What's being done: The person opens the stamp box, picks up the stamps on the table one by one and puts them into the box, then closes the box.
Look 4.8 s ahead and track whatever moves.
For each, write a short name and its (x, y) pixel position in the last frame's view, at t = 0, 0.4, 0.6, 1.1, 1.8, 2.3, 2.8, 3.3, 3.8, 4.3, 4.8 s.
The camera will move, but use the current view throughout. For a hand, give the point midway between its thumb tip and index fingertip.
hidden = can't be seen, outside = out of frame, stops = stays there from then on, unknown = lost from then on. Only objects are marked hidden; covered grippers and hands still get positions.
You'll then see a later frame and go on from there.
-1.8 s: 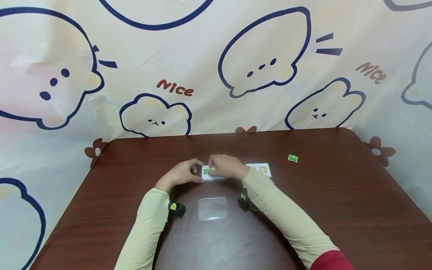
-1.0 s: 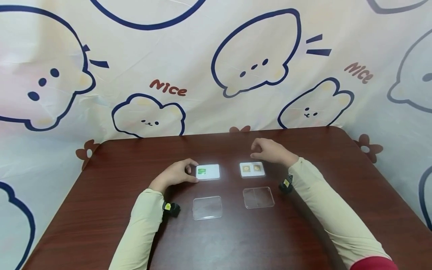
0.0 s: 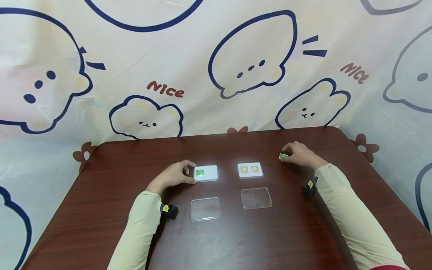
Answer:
green stamp: (283, 156) (283, 157) (283, 156) (282, 155) (259, 153) (241, 158) (224, 162) (213, 169) stops
right hand: (278, 155) (279, 156) (279, 157) (278, 156) (255, 154) (236, 158) (218, 164) (208, 170) (205, 170) (205, 170) (207, 187)

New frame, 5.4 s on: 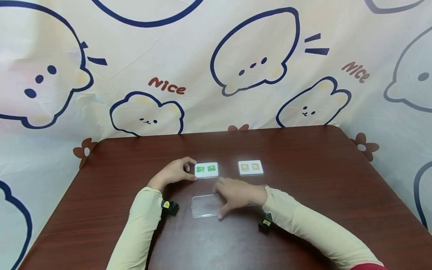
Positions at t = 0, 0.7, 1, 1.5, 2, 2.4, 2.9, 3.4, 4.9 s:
clear plastic lid: (206, 205) (206, 193) (206, 179) (207, 172) (207, 170) stops
clear plastic lid: (253, 196) (253, 196) (253, 196) (253, 196) (253, 196) (253, 196) (253, 196) (253, 196) (268, 192)
left hand: (192, 171) (191, 171) (190, 171) (190, 171) (191, 172) (191, 171) (191, 171) (190, 166) (237, 165)
right hand: (211, 205) (211, 189) (211, 176) (211, 171) (210, 169) (210, 169) (209, 168) (217, 167) (261, 192)

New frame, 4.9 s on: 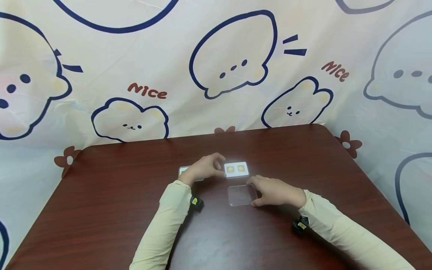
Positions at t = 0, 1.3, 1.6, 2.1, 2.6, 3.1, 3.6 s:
clear plastic lid: (242, 195) (236, 169) stops
right hand: (245, 194) (238, 169) stops

